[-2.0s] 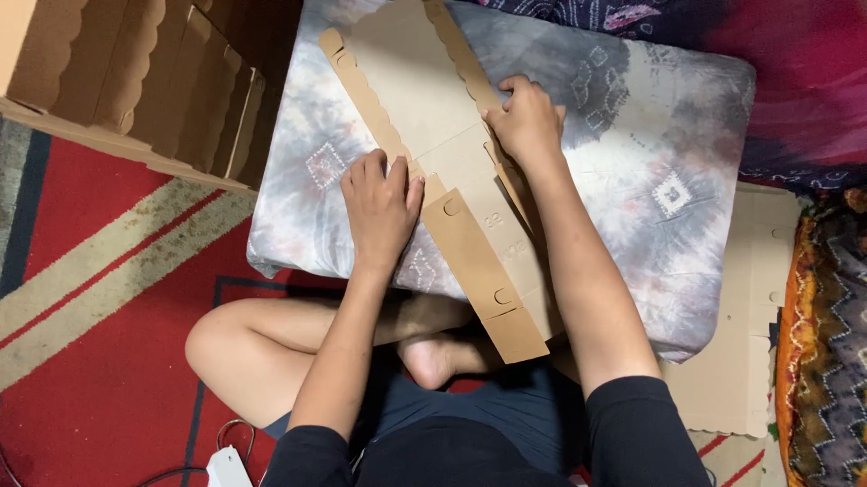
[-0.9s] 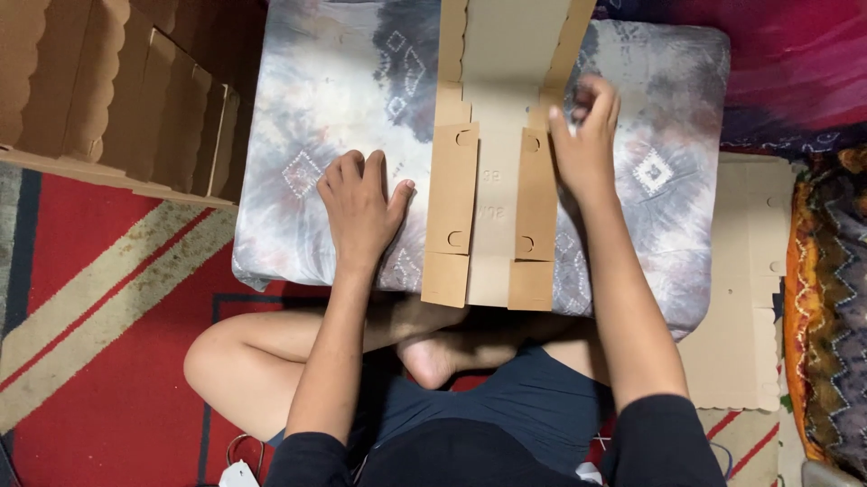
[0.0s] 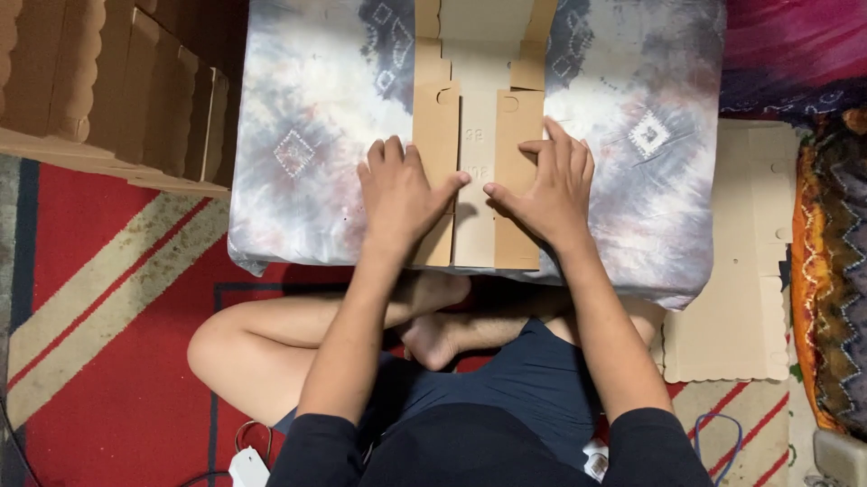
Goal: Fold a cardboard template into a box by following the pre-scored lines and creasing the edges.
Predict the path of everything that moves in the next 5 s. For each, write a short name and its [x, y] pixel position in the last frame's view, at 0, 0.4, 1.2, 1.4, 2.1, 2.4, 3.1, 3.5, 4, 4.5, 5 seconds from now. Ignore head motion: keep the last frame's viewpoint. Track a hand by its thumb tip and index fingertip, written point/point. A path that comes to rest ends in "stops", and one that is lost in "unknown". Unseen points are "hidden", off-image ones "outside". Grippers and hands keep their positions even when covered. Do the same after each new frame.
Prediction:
left hand: [459, 181]/[413, 154] [450, 176]/[408, 143] [380, 184]/[371, 142] [376, 180]/[364, 144] [372, 180]/[361, 150] [375, 181]/[366, 161] [368, 187]/[364, 156] [380, 204]/[370, 167] [377, 208]/[369, 182] [387, 249]/[373, 181] [383, 251]/[374, 182]
right hand: [484, 191]/[525, 151] [508, 179]/[540, 128] [518, 197]/[534, 161] [492, 224]/[539, 153] [555, 225]/[556, 165] [581, 221]/[580, 179] [551, 207]/[554, 170] [550, 199]/[553, 162] [581, 199]/[576, 174] [558, 250]/[571, 184] [559, 252]/[573, 176]

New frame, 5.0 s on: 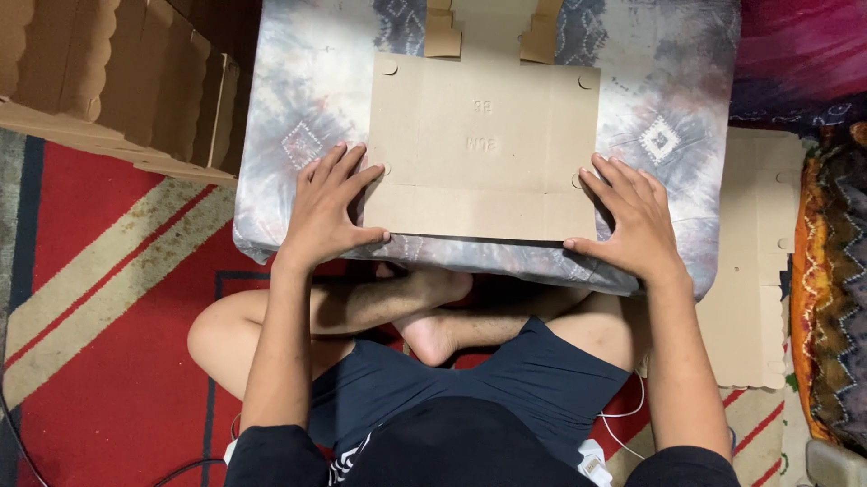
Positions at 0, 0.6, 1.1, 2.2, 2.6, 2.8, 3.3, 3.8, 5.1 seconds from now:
brown cardboard box template: [485, 85] [484, 77] [486, 80] [488, 68] [487, 61] [485, 65] [483, 67] [484, 68] [475, 73]
left hand: [387, 240]/[381, 170] [380, 181]/[359, 128] [393, 149]/[384, 102] [402, 181]/[376, 139] [411, 191]/[383, 131] [417, 190]/[397, 140] [423, 183]/[407, 155] [471, 184]/[465, 141] [448, 169]/[445, 128]
right hand: [563, 247]/[580, 172] [582, 186]/[606, 138] [563, 167]/[566, 132] [562, 195]/[575, 149] [537, 200]/[519, 163] [530, 199]/[518, 162] [526, 191]/[531, 149] [518, 195]/[528, 150] [522, 172]/[528, 131]

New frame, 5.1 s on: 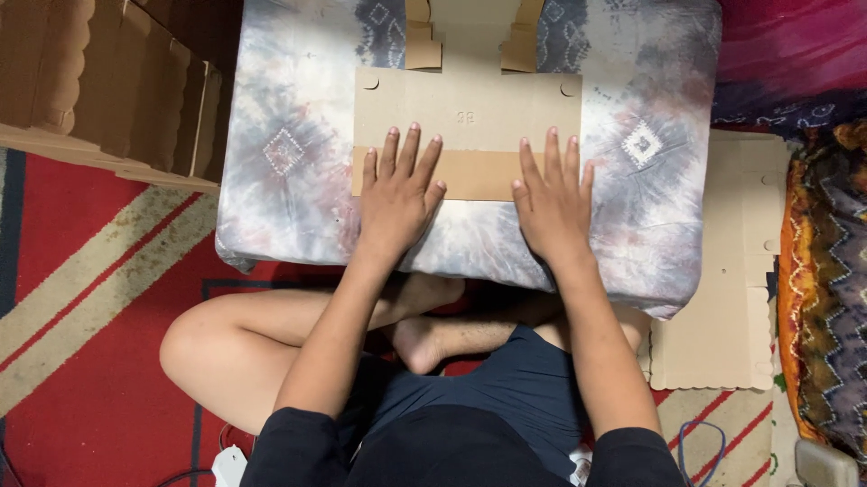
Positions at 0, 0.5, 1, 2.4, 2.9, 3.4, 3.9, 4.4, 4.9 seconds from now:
brown cardboard box template: [467, 85] [472, 82] [467, 85] [466, 114] [465, 110] [463, 108] [465, 106] [465, 100] [470, 107]
left hand: [442, 182]/[438, 141] [349, 184]/[331, 146] [463, 191]/[467, 150] [462, 139]/[445, 92] [419, 111]/[373, 75] [455, 131]/[429, 90] [441, 114]/[411, 80] [467, 166]/[462, 126] [444, 169]/[436, 125]
right hand: [516, 184]/[522, 143] [584, 190]/[596, 149] [462, 196]/[462, 155] [478, 141]/[482, 101] [529, 118]/[561, 80] [489, 133]/[490, 99] [510, 119]/[511, 92] [471, 164]/[469, 125] [486, 178]/[496, 134]

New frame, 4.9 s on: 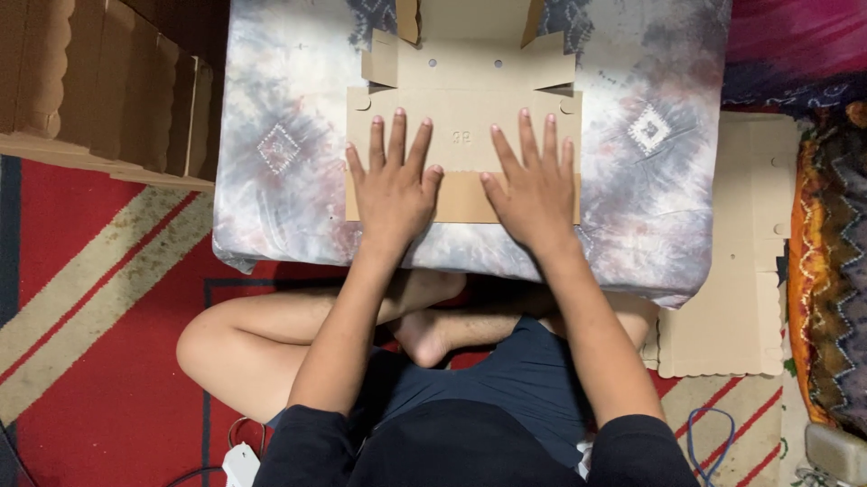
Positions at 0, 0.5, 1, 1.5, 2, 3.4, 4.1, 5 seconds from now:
left hand: [439, 169]/[429, 124] [379, 172]/[365, 130] [327, 192]/[312, 157] [455, 222]/[459, 179] [435, 223]/[402, 166] [457, 225]/[453, 188] [458, 223]/[452, 188] [465, 232]/[452, 176]
right hand: [482, 177]/[491, 131] [551, 176]/[559, 135] [561, 181]/[571, 144] [458, 228]/[461, 180] [503, 227]/[536, 162] [483, 230]/[495, 188] [482, 222]/[480, 196] [476, 230]/[488, 176]

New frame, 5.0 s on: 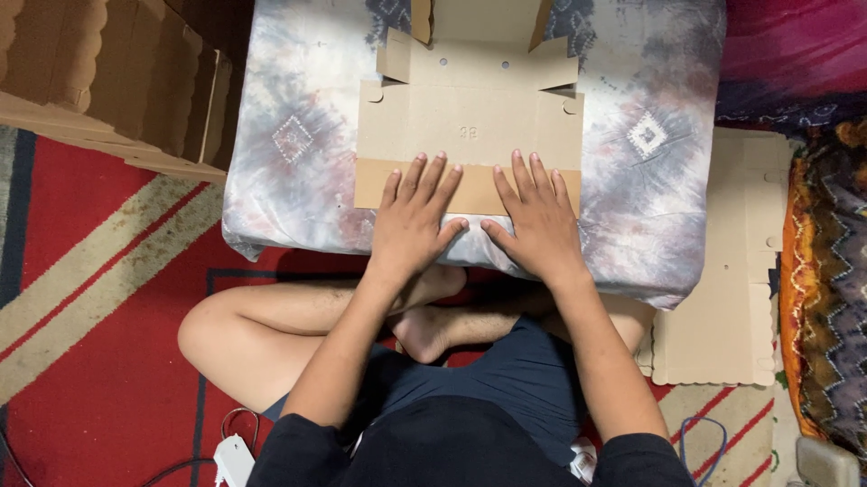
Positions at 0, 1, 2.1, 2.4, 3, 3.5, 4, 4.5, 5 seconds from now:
left hand: [469, 223]/[459, 168] [393, 211]/[351, 163] [468, 220]/[447, 165] [419, 213]/[380, 160] [479, 227]/[476, 178] [464, 220]/[443, 166] [407, 204]/[379, 161] [466, 222]/[462, 179] [466, 215]/[460, 176]
right hand: [480, 222]/[493, 171] [540, 221]/[589, 174] [481, 222]/[505, 169] [531, 215]/[572, 170] [477, 234]/[478, 185] [512, 223]/[547, 173] [543, 211]/[575, 173] [484, 225]/[493, 181] [497, 211]/[496, 178]

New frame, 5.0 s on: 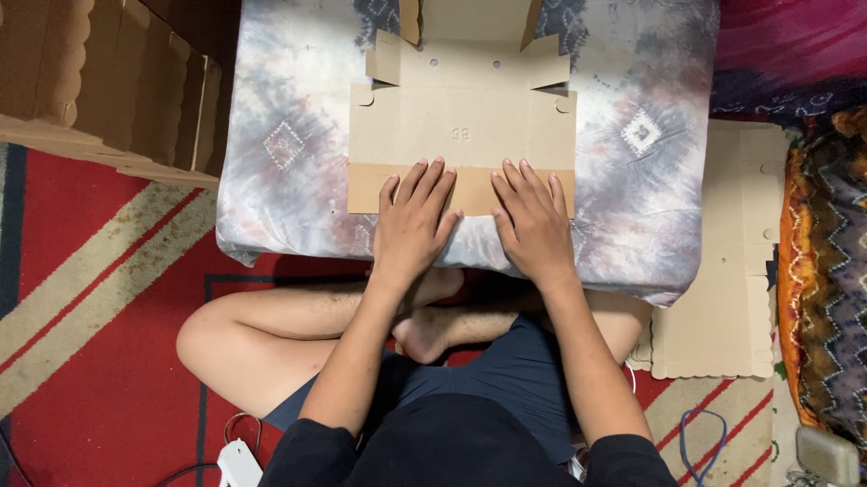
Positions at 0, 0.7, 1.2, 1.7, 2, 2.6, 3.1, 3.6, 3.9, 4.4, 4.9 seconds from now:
left hand: [460, 213]/[453, 173] [465, 208]/[453, 170] [468, 208]/[456, 174] [461, 196]/[451, 170] [458, 195]/[450, 171] [455, 195]/[448, 174] [454, 195]/[446, 174] [459, 196]/[450, 169] [450, 221]/[446, 175] [429, 221]/[415, 188] [456, 229]/[448, 179]
right hand: [492, 208]/[490, 174] [474, 215]/[484, 176] [480, 208]/[479, 181] [476, 210]/[479, 180] [477, 211]/[479, 181] [475, 213]/[480, 183] [475, 212]/[479, 183] [475, 207]/[479, 174] [488, 225]/[490, 188] [514, 236]/[519, 203] [468, 229]/[484, 182]

